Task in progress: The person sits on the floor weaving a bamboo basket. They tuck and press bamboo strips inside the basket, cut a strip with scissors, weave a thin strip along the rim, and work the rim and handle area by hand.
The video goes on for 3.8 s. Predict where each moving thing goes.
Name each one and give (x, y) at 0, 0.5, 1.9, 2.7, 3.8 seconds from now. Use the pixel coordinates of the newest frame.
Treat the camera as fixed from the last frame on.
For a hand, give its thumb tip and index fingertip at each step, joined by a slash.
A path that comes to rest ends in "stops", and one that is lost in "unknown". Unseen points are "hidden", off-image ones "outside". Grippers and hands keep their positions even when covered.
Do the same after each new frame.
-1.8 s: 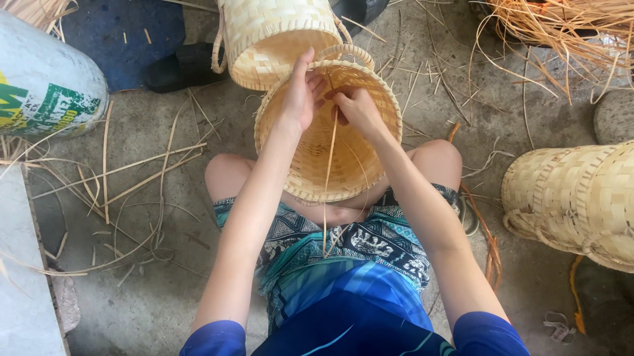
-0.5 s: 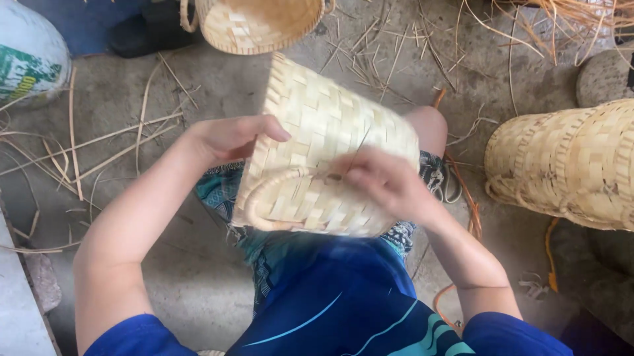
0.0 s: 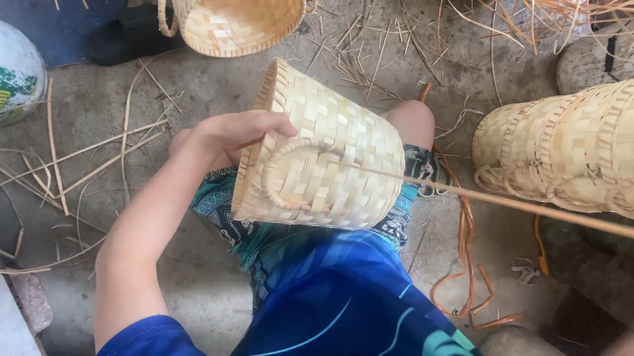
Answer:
woven bamboo basket: (319, 150) (327, 112) (293, 113) stops
long thin bamboo strip: hidden hidden (297, 173) (340, 125) (304, 217)
thin metal weaving tool: hidden hidden hidden (384, 73) (355, 122)
left hand: (293, 132)/(304, 140) (302, 99)/(310, 108) (289, 79)/(314, 83) (315, 171)/(326, 171) (321, 162)/(328, 154)

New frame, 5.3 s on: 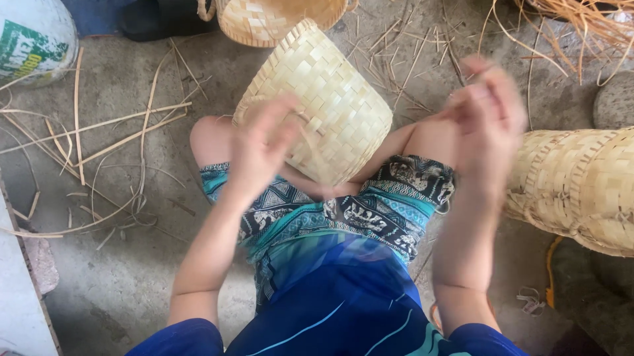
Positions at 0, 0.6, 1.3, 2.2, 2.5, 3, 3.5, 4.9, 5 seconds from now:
woven bamboo basket: (312, 104) (326, 110) (339, 103) (322, 84) (331, 92) (352, 115) (350, 112) (223, 81) (204, 70)
long thin bamboo strip: (322, 178) (374, 208) (344, 156) (354, 150) (355, 144) (450, 169) (366, 138) (394, 190) (426, 144)
thin metal weaving tool: (458, 71) (336, 146) hidden hidden hidden hidden hidden hidden hidden
left hand: (301, 128)/(296, 103) (312, 108)/(312, 116) (350, 185)/(344, 168) (350, 159)/(351, 153) (321, 117)/(323, 129) (331, 111)/(334, 122) (342, 102)/(334, 74) (174, 38)/(197, 45) (153, 40)/(177, 46)
right hand: (468, 90)/(469, 68) (338, 153)/(347, 149) (336, 139)/(343, 143) (343, 117)/(344, 110) (364, 144)/(373, 141) (507, 207)/(484, 206) (372, 144)/(370, 152) (524, 275)/(514, 263) (611, 269)/(598, 259)

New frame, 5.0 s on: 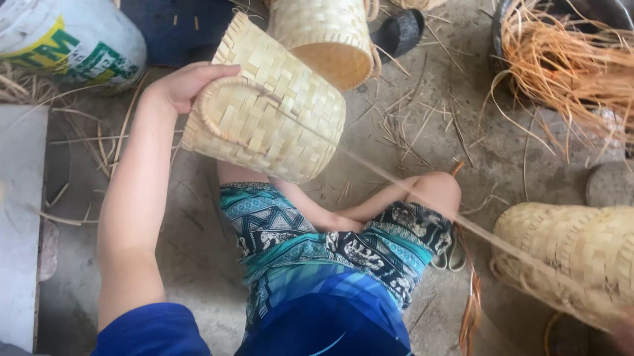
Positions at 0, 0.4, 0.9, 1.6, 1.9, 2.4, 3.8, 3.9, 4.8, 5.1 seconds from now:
woven bamboo basket: (266, 102) (230, 100) (329, 163) (342, 191) (340, 204) (342, 212) (370, 114) (363, 121) (375, 142) (389, 139)
long thin bamboo strip: (436, 206) (399, 210) (349, 215) (347, 306) (339, 292) (443, 257) (457, 151) (459, 135) (491, 168) (512, 187)
left hand: (237, 72)/(250, 81) (183, 53)/(200, 61) (332, 142)/(335, 146) (356, 159)/(356, 165) (362, 167)/(356, 172) (393, 214)/(385, 197) (367, 186)/(376, 179) (365, 206)/(375, 184) (354, 211)/(363, 199) (376, 220)/(363, 209)

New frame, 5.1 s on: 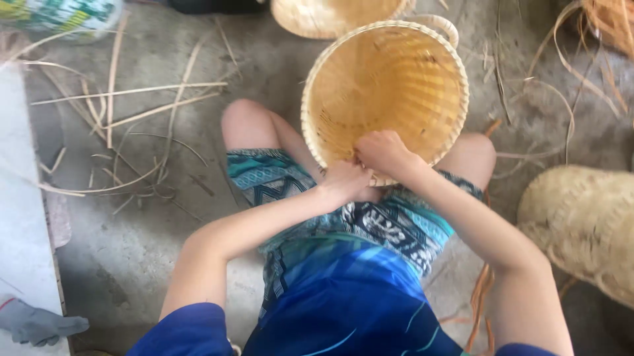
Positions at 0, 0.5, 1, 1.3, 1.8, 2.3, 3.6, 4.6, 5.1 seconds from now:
woven bamboo basket: (384, 101) (348, 94) (352, 89) (368, 110) (356, 160) (379, 96) (375, 105) (368, 113) (379, 107)
long thin bamboo strip: (525, 155) (351, 150) (475, 148) (382, 162) (368, 136) (359, 119) (359, 134) (360, 138) (367, 144)
left hand: (373, 194)/(359, 181) (367, 124)/(366, 130) (331, 100)/(337, 105) (355, 106)/(360, 101) (382, 170)/(372, 173) (348, 171)/(353, 160) (358, 180)/(361, 170) (359, 187)/(364, 172) (363, 174)/(364, 163)
right hand: (358, 153)/(360, 153) (378, 155)/(378, 145) (586, 242)/(600, 226) (430, 191)/(445, 163) (466, 156)/(478, 146) (367, 150)/(376, 153) (369, 156)/(378, 156) (373, 161)/(376, 160) (377, 163)/(378, 160)

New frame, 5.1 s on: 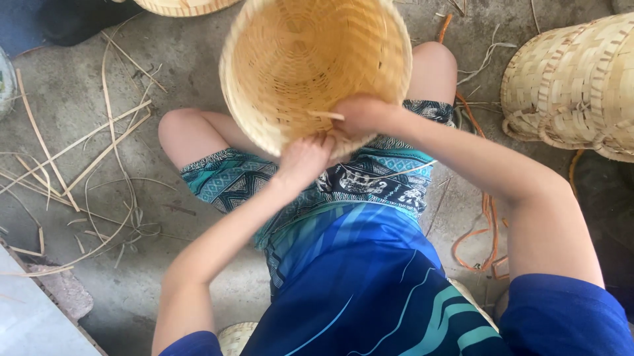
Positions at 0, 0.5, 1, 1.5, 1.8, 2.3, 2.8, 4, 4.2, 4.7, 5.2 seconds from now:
woven bamboo basket: (316, 74) (346, 158) (362, 149) (347, 155) (330, 140) (281, 55) (274, 65) (314, 135) (317, 137) (295, 86) (295, 72)
long thin bamboo strip: (325, 116) (376, 225) (389, 224) (385, 211) (343, 187) (324, 119) (315, 105) (368, 223) (373, 225) (385, 196) (395, 184)
left hand: (328, 152)/(325, 140) (316, 181)/(349, 115) (320, 180)/(347, 124) (346, 157)/(324, 155) (327, 127)/(316, 139) (298, 80)/(297, 90) (294, 89)/(286, 109) (311, 217)/(321, 126) (326, 205)/(323, 127) (315, 142)/(308, 123) (340, 151)/(329, 126)
right hand: (342, 132)/(343, 128) (359, 155)/(335, 159) (344, 134)/(337, 134) (329, 124)/(335, 126) (343, 96)/(359, 91) (328, 112)/(333, 101) (326, 102)/(319, 102) (326, 145)/(326, 161) (304, 135)/(299, 141) (291, 65)/(299, 63) (315, 100)/(319, 99)

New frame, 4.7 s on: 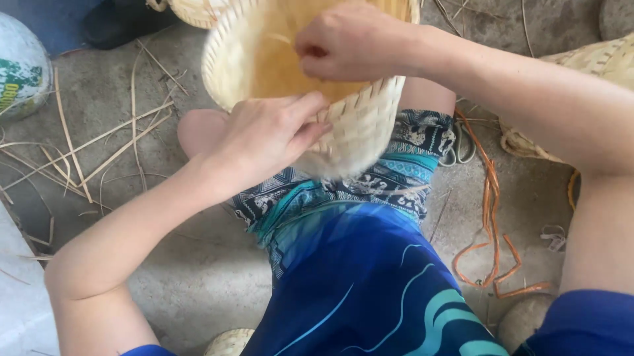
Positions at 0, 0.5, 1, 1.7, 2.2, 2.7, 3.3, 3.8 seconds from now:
woven bamboo basket: (312, 79) (310, 75) (317, 78) (217, 65) (222, 47) (271, 80) (284, 84) (289, 95)
long thin bamboo strip: (391, 193) (401, 186) (392, 190) (328, 137) (385, 181) (431, 217) (347, 249) (305, 264)
left hand: (327, 133)/(322, 116) (348, 153)/(338, 129) (345, 151)/(339, 128) (288, 93)/(284, 92) (231, 65)/(236, 84) (243, 78)/(254, 78) (282, 77)/(286, 74) (292, 89)/(296, 98)
right hand: (308, 61)/(316, 60) (328, 101)/(331, 101) (326, 91)/(327, 91) (361, 154)/(355, 148) unknown

